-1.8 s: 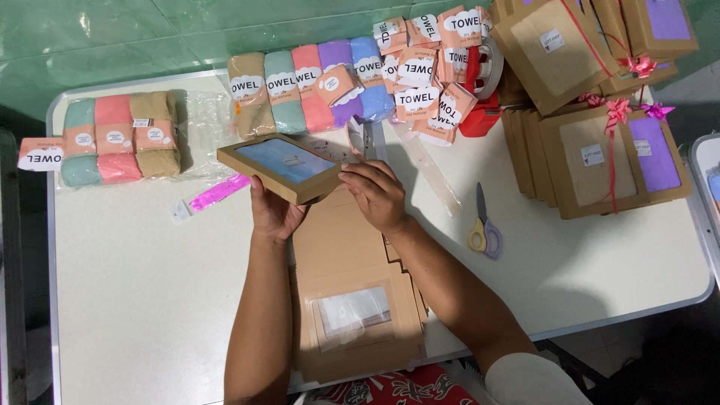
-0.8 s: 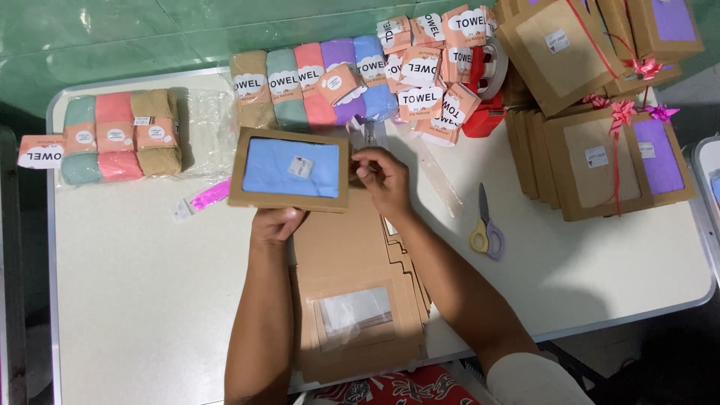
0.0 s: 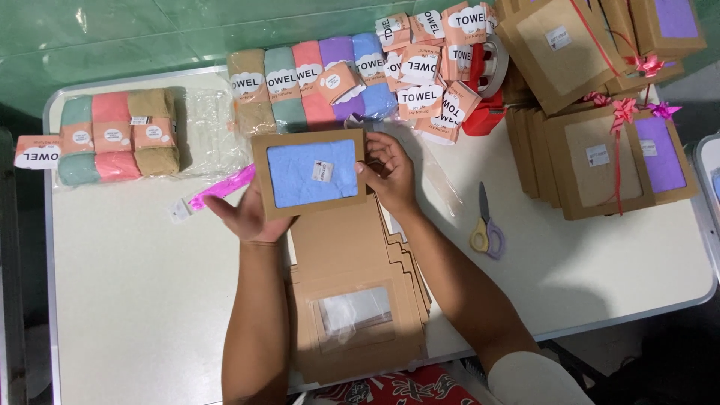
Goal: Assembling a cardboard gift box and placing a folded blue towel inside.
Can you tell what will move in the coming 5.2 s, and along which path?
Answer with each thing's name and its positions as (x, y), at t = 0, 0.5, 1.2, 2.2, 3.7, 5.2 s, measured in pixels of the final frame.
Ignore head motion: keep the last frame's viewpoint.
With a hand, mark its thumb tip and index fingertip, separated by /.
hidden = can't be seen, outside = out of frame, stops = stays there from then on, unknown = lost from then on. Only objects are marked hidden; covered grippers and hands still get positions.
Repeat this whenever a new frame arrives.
left hand: (205, 201)/(273, 141) (289, 185)/(281, 151) (288, 179)/(279, 145) (290, 181)/(277, 146) (282, 170)/(277, 147) (261, 177)/(256, 131)
right hand: (357, 163)/(372, 134) (368, 153)/(376, 133) (368, 156)/(379, 140) (372, 152)/(375, 139) (364, 158)/(378, 122) (351, 184)/(354, 185)

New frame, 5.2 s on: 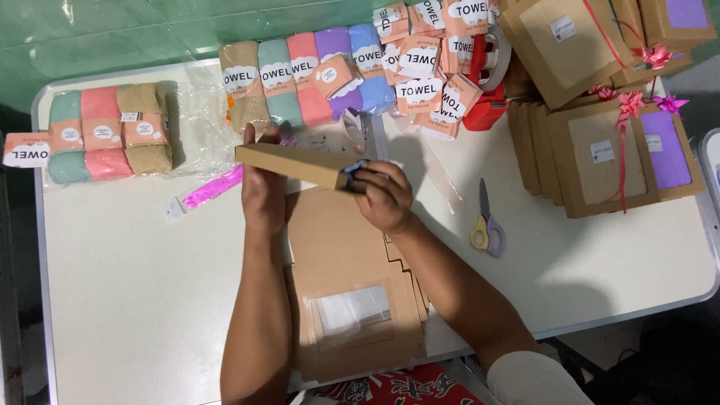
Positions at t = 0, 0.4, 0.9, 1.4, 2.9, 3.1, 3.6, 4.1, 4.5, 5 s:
cardboard window gift box with blue towel: (295, 165) (299, 168) (300, 154) (302, 148) (297, 148) (298, 148) (298, 146) (300, 143) stops
left hand: (255, 173)/(250, 126) (242, 166)/(249, 125) (245, 155)/(244, 131) (263, 153)/(252, 146) (307, 194)/(304, 186) (303, 199)/(305, 194) (308, 202)/(319, 192) (312, 195)/(324, 188) (313, 195)/(328, 184) (322, 192)/(330, 180)
right hand: (349, 180)/(352, 182) (332, 199)/(331, 202) (331, 188)/(325, 192) (328, 187)/(323, 193) (330, 195)/(332, 176) (331, 193)/(328, 180) (330, 194)/(344, 167) (334, 187)/(344, 163) (342, 178)/(348, 166) (346, 177)/(345, 167)

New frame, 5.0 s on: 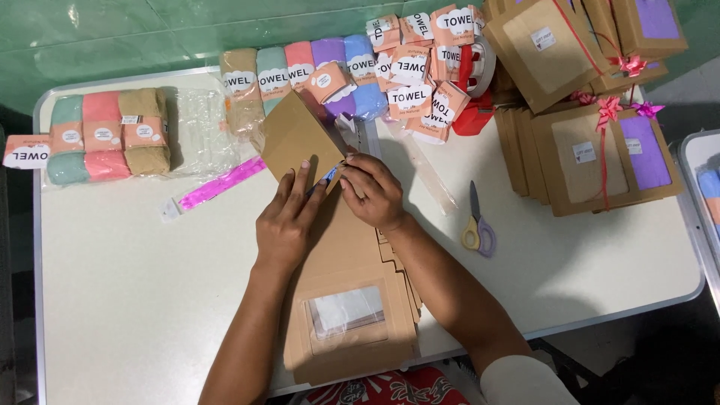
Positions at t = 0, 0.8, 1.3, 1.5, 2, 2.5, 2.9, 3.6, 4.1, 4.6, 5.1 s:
cardboard window gift box with blue towel: (297, 142) (295, 140) (292, 140) (292, 141) (285, 146) (312, 182) (320, 185) stops
left hand: (318, 193)/(325, 181) (316, 189)/(328, 175) (318, 189)/(325, 176) (319, 192)/(325, 178) (330, 200)/(327, 185) (344, 228)/(343, 224) (345, 229)/(348, 228) (351, 233)/(350, 233) stops
right hand: (340, 177)/(339, 168) (342, 176)/(335, 166) (339, 175)/(333, 172) (341, 175)/(334, 172) (344, 179)/(335, 173) (351, 202)/(342, 199) (367, 220)/(361, 219) (367, 220)/(357, 214) (361, 229)/(362, 222) (361, 229)/(362, 226) (365, 230)/(356, 234)

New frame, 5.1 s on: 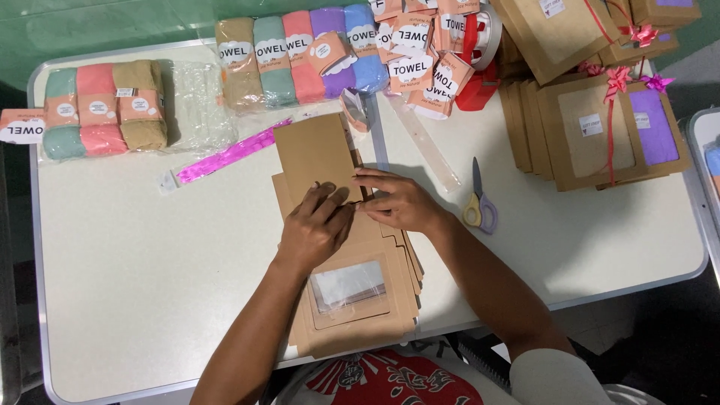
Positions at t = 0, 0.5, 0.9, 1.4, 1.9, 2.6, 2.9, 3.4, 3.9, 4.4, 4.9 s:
right hand: (365, 207)/(356, 211) (365, 204)/(355, 210) (366, 201)/(355, 207) (364, 197)/(359, 187) stops

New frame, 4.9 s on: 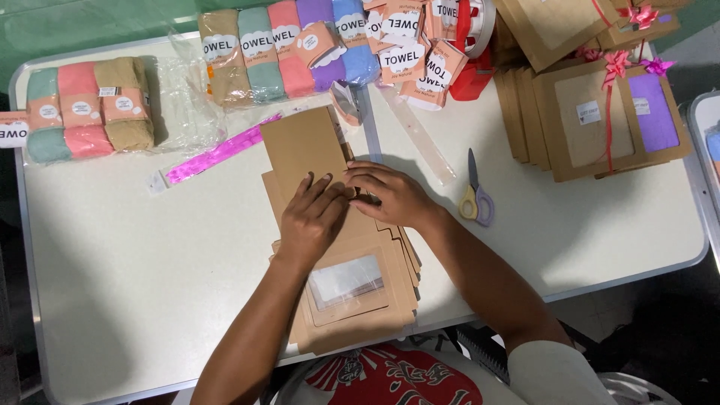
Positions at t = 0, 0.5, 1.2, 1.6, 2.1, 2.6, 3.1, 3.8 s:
left hand: (348, 195)/(348, 196) (310, 217)/(310, 187) (321, 215)/(320, 187) (326, 215)/(321, 186) (323, 212)/(318, 185) stops
right hand: (353, 199)/(346, 182) (357, 189)/(351, 177) (324, 210)/(314, 212) (326, 209)/(317, 208) (331, 200)/(332, 169) (329, 202)/(321, 181) (327, 204)/(323, 190) (332, 199)/(326, 205)

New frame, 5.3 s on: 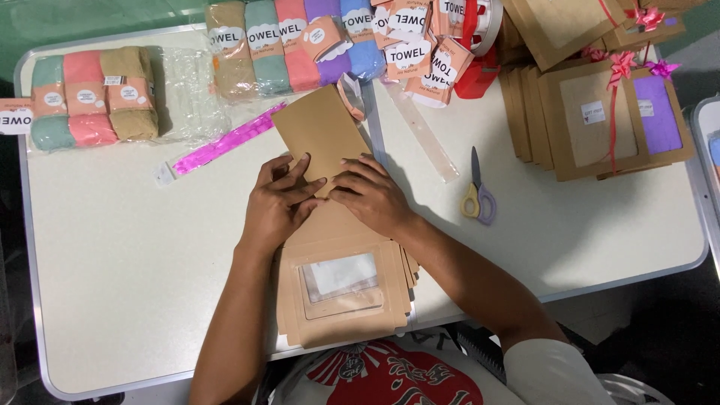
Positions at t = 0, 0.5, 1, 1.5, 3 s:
cardboard window gift box with blue towel: (322, 139) (321, 139) (320, 138) (315, 141) (327, 168)
left hand: (322, 198)/(324, 182) (321, 195)/(323, 182) (322, 189)/(319, 180) (316, 193)/(313, 181) (308, 187)/(303, 179)
right hand: (335, 190)/(332, 194) (339, 184)/(339, 164) (350, 178)/(348, 157) (354, 171)/(353, 160) (360, 182)/(359, 150)

